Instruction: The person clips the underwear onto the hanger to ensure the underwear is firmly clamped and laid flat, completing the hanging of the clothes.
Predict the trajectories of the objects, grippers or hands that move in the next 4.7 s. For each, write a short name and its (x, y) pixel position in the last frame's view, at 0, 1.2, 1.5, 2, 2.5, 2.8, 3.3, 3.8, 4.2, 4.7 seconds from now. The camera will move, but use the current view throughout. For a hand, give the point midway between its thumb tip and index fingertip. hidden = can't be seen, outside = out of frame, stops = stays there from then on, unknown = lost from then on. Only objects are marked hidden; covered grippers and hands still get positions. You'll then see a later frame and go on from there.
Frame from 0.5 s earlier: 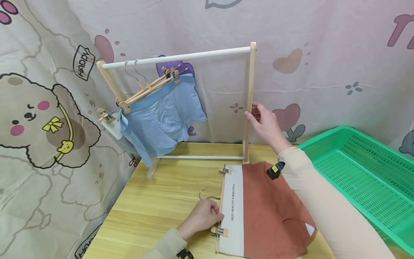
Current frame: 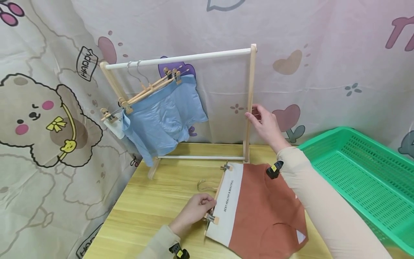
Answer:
rust-orange underwear on wooden clip hanger: (255, 210) (218, 206) (205, 192) (191, 174) (182, 160) (176, 149) (170, 136) (168, 121) (170, 119) (163, 121)
left hand: (212, 207) (183, 187) (175, 175) (167, 161) (158, 145) (154, 135) (146, 116) (144, 100) (147, 97) (138, 99)

